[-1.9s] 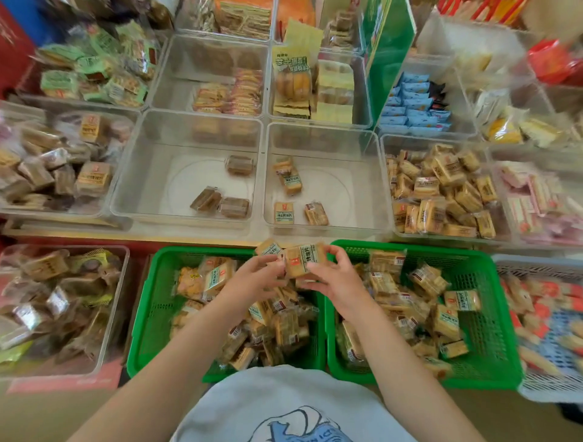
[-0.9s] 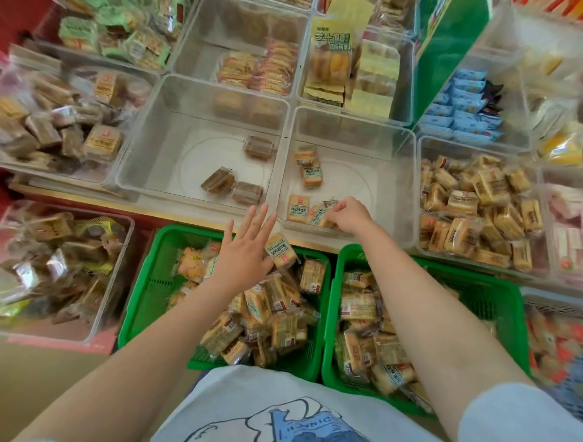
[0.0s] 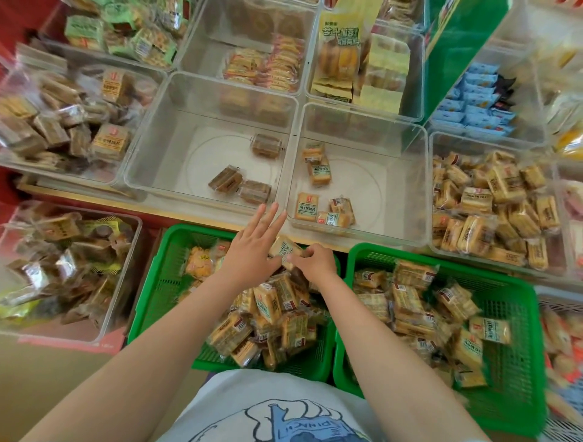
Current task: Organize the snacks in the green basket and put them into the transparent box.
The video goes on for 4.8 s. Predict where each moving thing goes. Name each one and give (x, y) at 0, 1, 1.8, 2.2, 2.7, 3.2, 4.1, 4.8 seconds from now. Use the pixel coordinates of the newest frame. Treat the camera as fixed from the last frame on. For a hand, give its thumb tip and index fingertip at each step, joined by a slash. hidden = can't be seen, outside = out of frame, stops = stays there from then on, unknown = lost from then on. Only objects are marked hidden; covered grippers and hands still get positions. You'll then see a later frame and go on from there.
tan snack packet with green label: (286, 249) (323, 216) stops
tan snack packet with green label: hidden hidden (317, 253) (333, 219) (310, 207) (302, 200) stops
left hand: (281, 252)/(283, 209) (279, 253)/(282, 209) (263, 247)/(260, 204) (263, 248)/(260, 204) (262, 251)/(260, 204) (251, 249)/(260, 205) (257, 253)/(259, 205) (255, 254)/(258, 207)
right hand: (286, 253)/(302, 258) (323, 238)/(319, 239) (314, 245)/(302, 244) (342, 209)/(317, 200) (327, 210)/(322, 195) (248, 293)/(262, 276) (330, 208)/(329, 210) (309, 275)/(331, 263)

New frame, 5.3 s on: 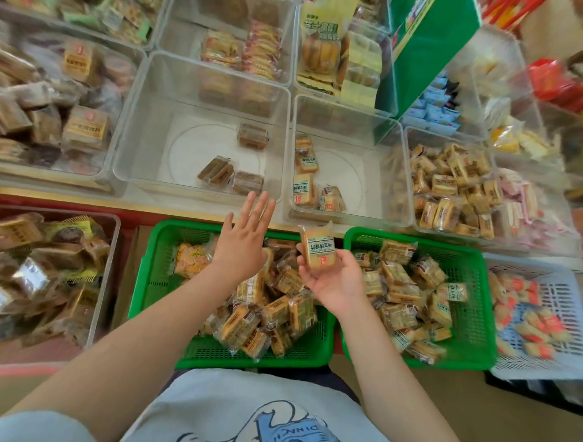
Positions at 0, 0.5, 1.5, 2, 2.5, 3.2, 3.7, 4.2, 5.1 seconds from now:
tan snack packet with green label: (319, 248) (323, 164) (305, 164) (305, 164) (305, 164) (305, 164) (305, 164) (305, 164) hidden
tan snack packet with green label: hidden hidden (296, 264) (298, 270) (330, 179) (330, 197) stops
tan snack packet with green label: hidden hidden hidden hidden hidden (245, 287) (250, 275) (302, 251) (315, 189)
tan snack packet with green label: hidden hidden hidden hidden hidden (224, 260) (224, 260) (224, 260) (236, 255)
left hand: (264, 246)/(268, 198) (265, 246)/(268, 198) (263, 245)/(268, 198) (263, 246)/(268, 198) (279, 240)/(270, 198) (223, 287)/(218, 264) (262, 300)/(248, 282) (299, 243)/(290, 237) (236, 258)/(221, 227)
right hand: (327, 248)/(306, 242) (323, 170)/(325, 172) (303, 231)/(297, 235) (302, 263)/(309, 259) (331, 186)/(339, 182) (277, 285)/(230, 253) (266, 277)/(245, 241) (319, 233)/(319, 241) (329, 213)/(329, 215)

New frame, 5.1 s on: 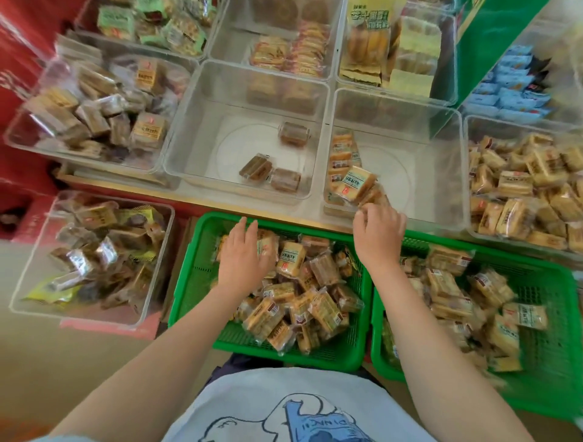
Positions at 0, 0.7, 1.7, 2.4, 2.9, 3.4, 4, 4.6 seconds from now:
tan snack packet with green label: (266, 248) (312, 240) (390, 192) stops
tan snack packet with green label: (291, 259) (291, 259) (291, 259) (312, 245) (361, 151) (383, 153) stops
tan snack packet with green label: hidden hidden hidden hidden hidden hidden (335, 269) (390, 203)
left hand: (266, 250)/(254, 219) (317, 258)/(306, 225) (283, 230)/(290, 188) (289, 234)/(291, 188) (290, 234)/(290, 187) (283, 237)/(278, 199) (302, 268)/(301, 262) (318, 214)/(313, 186)
right hand: (362, 211)/(364, 213) (359, 209)/(352, 208) (340, 217)/(331, 219) (324, 243)/(322, 252) (365, 155)/(365, 163) (316, 242)/(310, 243) (331, 274)/(346, 259) (397, 210)/(404, 206)

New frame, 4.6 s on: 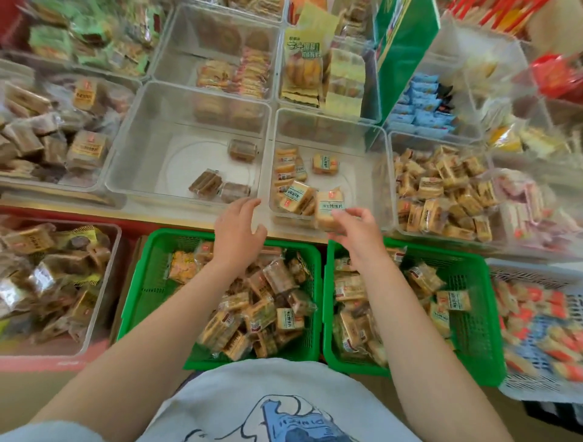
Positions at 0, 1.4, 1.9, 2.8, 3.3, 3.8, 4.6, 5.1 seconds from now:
tan snack packet with green label: (330, 209) (319, 170) stops
dark brown snack packet: (278, 275) (271, 262) (262, 232) (208, 204) (213, 203) stops
tan snack packet with green label: hidden (216, 329) (216, 329) (216, 329) (216, 329) (216, 277) (299, 206) (301, 185)
left hand: (264, 222)/(258, 197) (206, 288)/(214, 275) (232, 226)/(228, 217) (208, 197)/(209, 194) (194, 285)/(201, 279) (173, 280)/(181, 269) (283, 190)/(278, 183) (280, 217)/(265, 184)
right hand: (332, 213)/(339, 210) (267, 262)/(277, 257) (268, 227)/(246, 237) (246, 235)/(247, 197) (229, 315)/(210, 293) (208, 287)/(217, 273) (297, 225)/(307, 198) (285, 211)/(282, 171)

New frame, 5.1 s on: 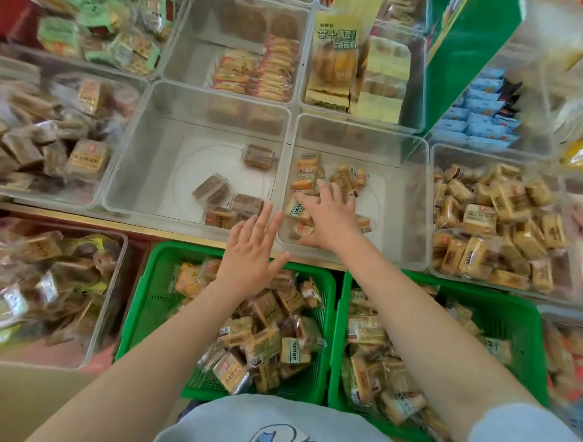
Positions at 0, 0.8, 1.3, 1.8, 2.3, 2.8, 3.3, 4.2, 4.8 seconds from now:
tan snack packet with green label: (317, 208) (343, 200) stops
tan snack packet with green label: (262, 344) (262, 344) (268, 328) (336, 251) (329, 234) (334, 230) (334, 230) hidden hidden
dark brown snack packet: (231, 372) (231, 372) (231, 372) (231, 372) (231, 372) (231, 372) (227, 365) (247, 209) (226, 200)
left hand: (289, 250)/(274, 209) (240, 322)/(237, 288) (230, 358)/(228, 322) (280, 272)/(273, 223) (274, 274)/(270, 228) (223, 343)/(223, 315) (198, 349)/(205, 332) (211, 245)/(193, 207) (199, 265)/(190, 215)
right hand: (297, 237)/(297, 190) (268, 327)/(266, 316) (252, 333)/(265, 324) (344, 243)/(327, 240) (315, 225)/(320, 227) (242, 354)/(251, 357) (222, 383)/(242, 348) (259, 214)/(267, 211) (235, 198)/(235, 194)

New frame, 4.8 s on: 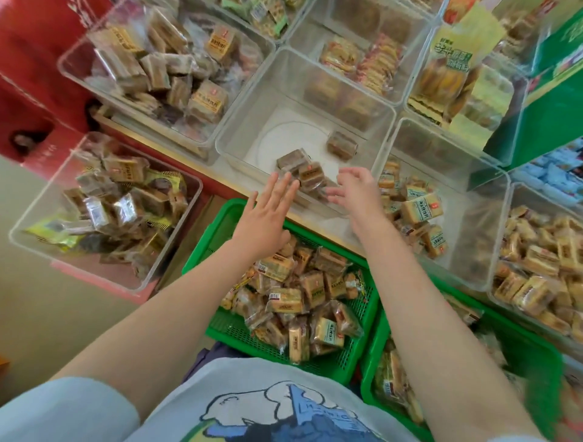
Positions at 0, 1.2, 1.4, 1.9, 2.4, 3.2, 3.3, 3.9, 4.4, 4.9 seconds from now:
tan snack packet with green label: (286, 300) (370, 283) (413, 262) (461, 221) (443, 219) (443, 219) (443, 219) (443, 219) hidden hidden
tan snack packet with green label: (329, 333) (329, 333) (329, 333) (329, 333) (329, 333) (338, 304) (350, 295) (441, 237) (448, 207) (465, 220)
left hand: (283, 228)/(293, 180) (372, 274)/(363, 255) (421, 254)/(408, 234) (370, 251)/(370, 206) (364, 253)/(370, 208) (314, 309)/(317, 284) (339, 317)/(337, 281) (412, 216)/(405, 198) (388, 236)/(371, 192) (349, 263)/(351, 229)
right hand: (341, 176)/(340, 174) (378, 278)/(368, 280) (408, 275)/(430, 253) (459, 227)/(467, 225) (428, 265)/(420, 259) (323, 306)/(345, 298) (347, 290)/(367, 282) (456, 237)/(439, 237) (444, 220)/(439, 221) (369, 283)/(362, 285)

